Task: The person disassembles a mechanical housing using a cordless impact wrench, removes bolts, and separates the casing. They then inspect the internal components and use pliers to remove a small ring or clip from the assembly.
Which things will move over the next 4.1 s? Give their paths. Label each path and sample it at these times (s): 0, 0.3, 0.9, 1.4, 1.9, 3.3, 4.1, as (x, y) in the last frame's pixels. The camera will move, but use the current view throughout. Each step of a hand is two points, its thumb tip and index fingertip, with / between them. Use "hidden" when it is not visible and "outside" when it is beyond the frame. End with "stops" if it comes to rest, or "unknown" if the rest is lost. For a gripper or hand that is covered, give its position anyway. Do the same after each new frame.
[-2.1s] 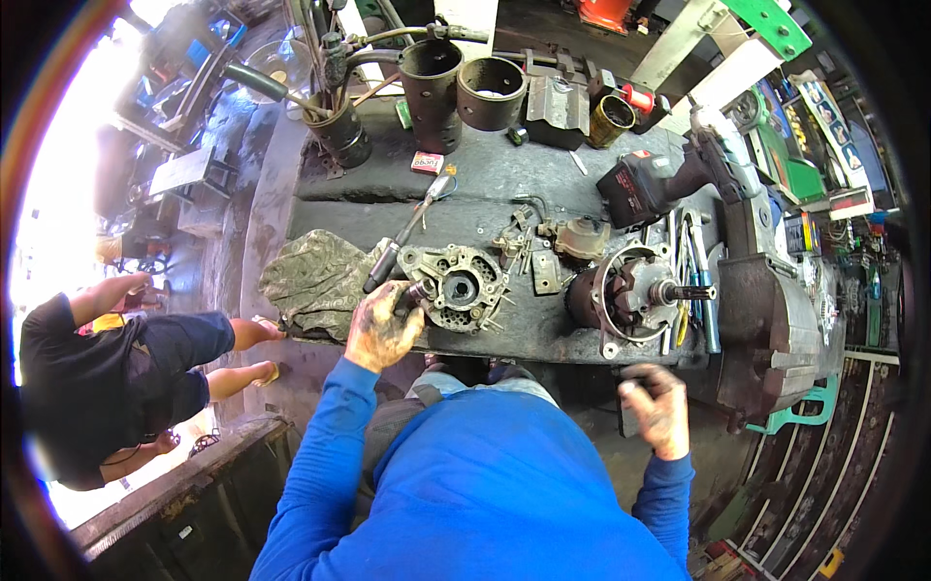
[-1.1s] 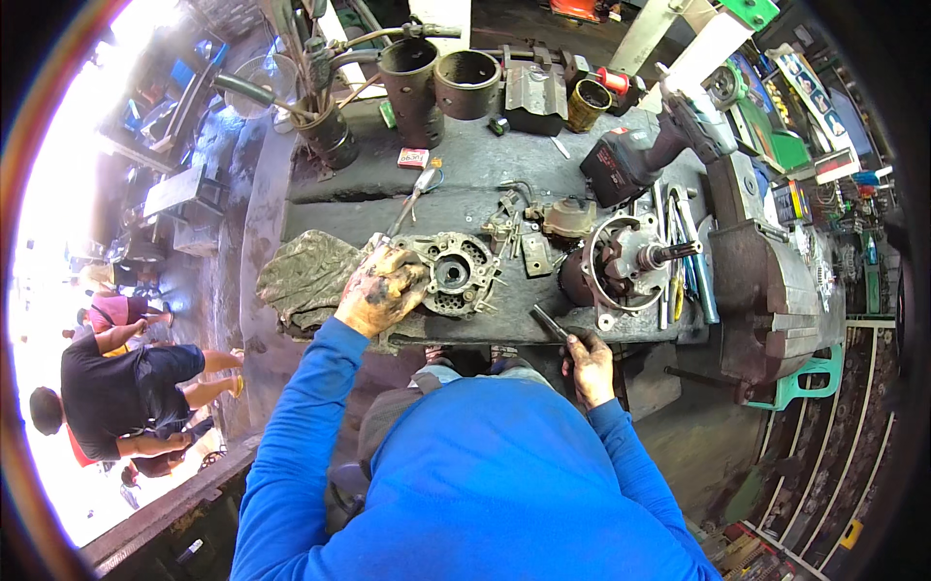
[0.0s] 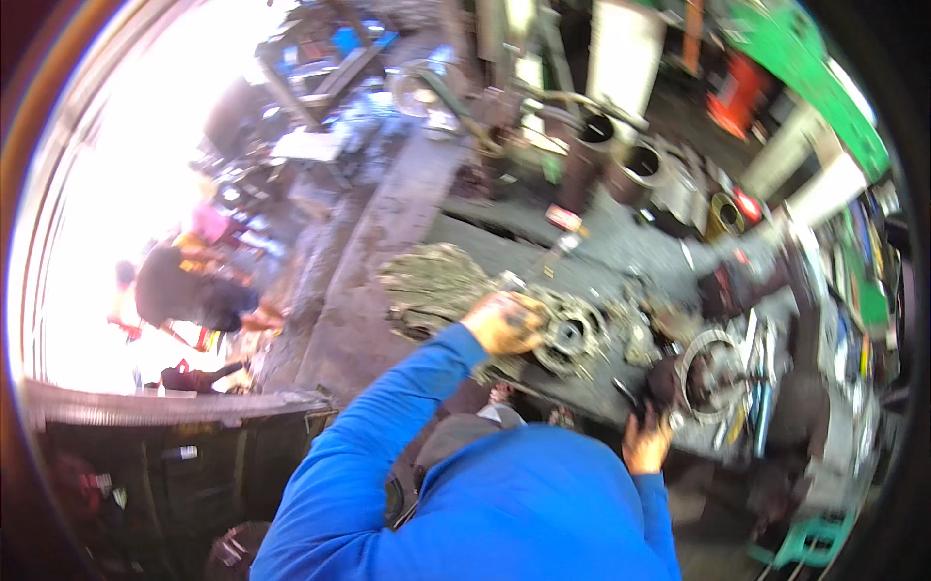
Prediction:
left hand: (535, 341)/(538, 325) (547, 339)/(542, 324) (554, 336)/(548, 320) (555, 338)/(551, 320) (539, 336)/(541, 321) (514, 344)/(520, 321) (533, 338)/(541, 317)
right hand: (633, 418)/(648, 402) (641, 418)/(655, 399) (645, 417)/(657, 396) (647, 415)/(659, 395) (636, 418)/(651, 399) (608, 391)/(623, 373) (571, 367)/(579, 364)

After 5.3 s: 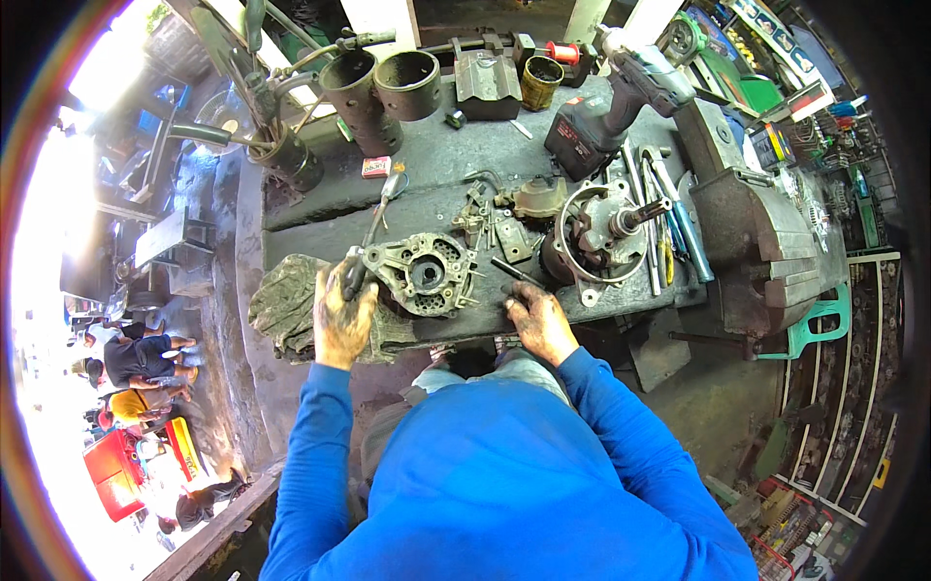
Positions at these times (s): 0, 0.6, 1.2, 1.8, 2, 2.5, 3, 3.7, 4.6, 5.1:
cast metal alternator end housing: (423, 272) (423, 273) (441, 277) (424, 273) (423, 273) (429, 282) (411, 289) (441, 265) (416, 262) (420, 271)
blue-handled claw hammer: (679, 209) (679, 209) (679, 209) (679, 209) (679, 209) (679, 209) (679, 209) (672, 195) (517, 351) (505, 351)
left hand: (373, 290)/(355, 260) (372, 255)/(377, 253) (374, 266)/(398, 259) (362, 251)/(372, 253) (355, 252)/(369, 249) (366, 269)/(367, 256) (360, 297)/(383, 294) (398, 277)/(423, 261) (410, 270)/(416, 258) (416, 283)/(421, 275)
right hand: (511, 303)/(514, 280) (478, 282)/(475, 278) (482, 267)/(482, 254) (481, 265)/(479, 271) (482, 261)/(474, 270) (483, 273)/(483, 275) (615, 329)/(615, 322) (672, 216)/(672, 216) (498, 364)/(512, 335) (484, 362)/(501, 342)

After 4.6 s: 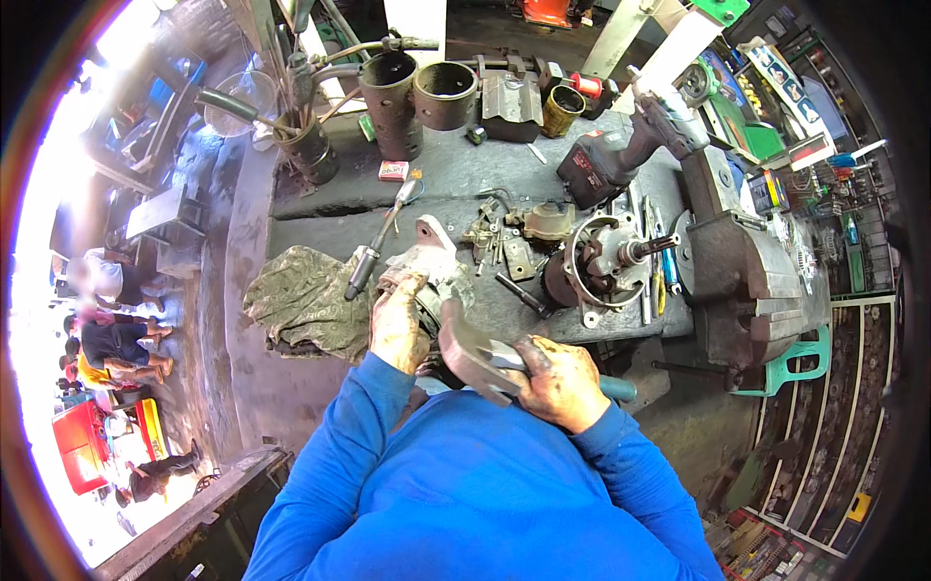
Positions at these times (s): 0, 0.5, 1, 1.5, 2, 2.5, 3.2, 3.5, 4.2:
cast metal alternator end housing: (426, 269) (429, 277) (437, 282) (411, 282) (379, 299) (378, 306) (388, 307) stops
stator with perforated ring plate: (426, 306) (425, 313) (424, 319) (404, 326) hidden hidden hidden hidden hidden
blue-handled claw hammer: (521, 363) (509, 363) (548, 365) (631, 396) (674, 313) (668, 251) (678, 261) stops
left hand: (420, 275)/(425, 264) (424, 289)/(427, 282) (408, 283)/(419, 273) (357, 281)/(396, 264) (328, 304)/(339, 290) (363, 271)/(325, 246) (334, 260)/(349, 275) (330, 259)/(345, 271) (336, 260)/(348, 263)
right hand: (500, 375)/(515, 348) (486, 372)/(503, 354) (525, 374)/(544, 353) (622, 398)/(635, 389) (663, 318)/(674, 312) (656, 241)/(667, 236) (644, 337)/(653, 328) (599, 377)/(607, 367) (574, 361)/(581, 351)

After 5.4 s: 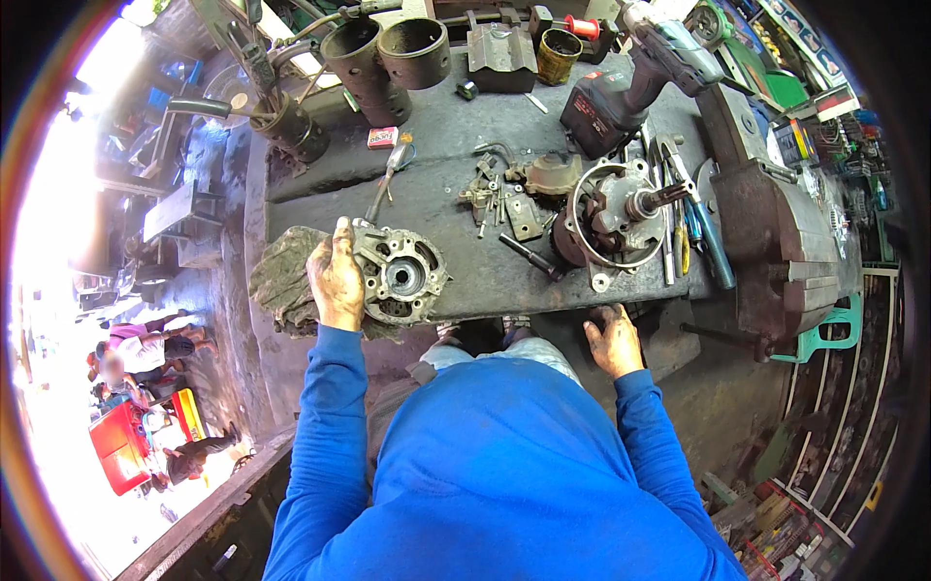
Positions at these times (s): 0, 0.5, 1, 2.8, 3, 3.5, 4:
cast metal alternator end housing: (399, 273) (396, 280) (388, 278) (429, 299) (453, 289) (330, 184) (330, 195)
stator with perforated ring plate: hidden hidden hidden (388, 265) (388, 265) (388, 265) (377, 283)
left hand: (339, 222)/(347, 256) (340, 244)/(345, 239) (318, 234)/(335, 241) (408, 297)/(400, 288) (393, 281)/(401, 275) (287, 207)/(301, 198) (315, 282)/(312, 270)
right hand: (588, 326)/(597, 312) (587, 328)/(595, 316) (516, 331)/(513, 327) (470, 312)/(462, 314) (507, 309)/(503, 302) (518, 316)/(524, 299) (418, 270)/(435, 243)

